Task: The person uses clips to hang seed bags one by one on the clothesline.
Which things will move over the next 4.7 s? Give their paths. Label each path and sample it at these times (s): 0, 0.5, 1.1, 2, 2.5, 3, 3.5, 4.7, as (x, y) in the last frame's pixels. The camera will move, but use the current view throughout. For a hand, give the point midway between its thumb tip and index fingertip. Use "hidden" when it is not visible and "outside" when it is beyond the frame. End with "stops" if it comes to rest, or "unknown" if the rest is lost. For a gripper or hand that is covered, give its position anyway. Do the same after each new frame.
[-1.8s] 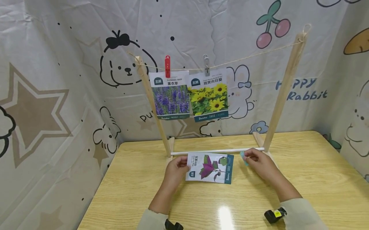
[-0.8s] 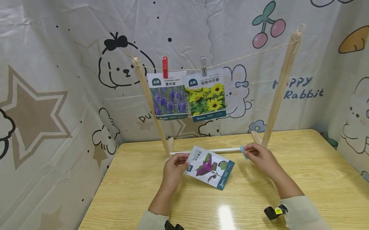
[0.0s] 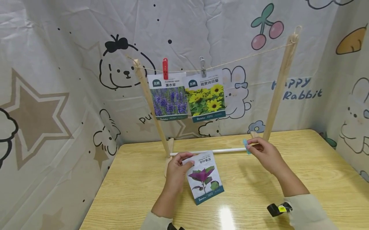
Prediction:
purple perilla seed packet: (204, 178) (203, 173) (202, 164) (208, 158) (212, 155) (216, 152) (218, 151) (223, 141)
light blue clothes clip: (247, 146) (247, 139) (249, 133) (255, 124) (258, 117) (258, 110) (259, 107) (258, 90)
left hand: (193, 156) (193, 154) (194, 149) (200, 143) (203, 138) (206, 134) (207, 132) (209, 123)
right hand: (245, 144) (244, 137) (246, 128) (253, 119) (255, 114) (255, 108) (256, 104) (258, 88)

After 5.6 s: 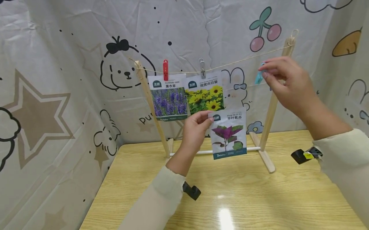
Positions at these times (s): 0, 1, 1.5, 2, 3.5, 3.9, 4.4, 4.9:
purple perilla seed packet: (228, 133) (230, 126) (233, 122) (237, 118) (243, 110) (243, 106) (244, 100) (245, 95)
light blue clothes clip: (259, 76) (257, 62) (256, 56) (252, 51) (248, 48) (246, 51) (244, 54) (243, 57)
left hand: (213, 115) (214, 107) (216, 103) (220, 99) (226, 90) (227, 86) (225, 82) (224, 77)
right hand: (259, 75) (257, 59) (255, 51) (253, 45) (248, 40) (245, 43) (243, 47) (242, 49)

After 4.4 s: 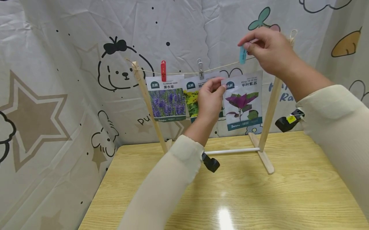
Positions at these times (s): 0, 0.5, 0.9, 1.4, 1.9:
light blue clothes clip: (243, 55) (242, 57) (241, 60) (241, 63) (241, 66)
right hand: (241, 47) (241, 49) (239, 52) (238, 55) (238, 58)

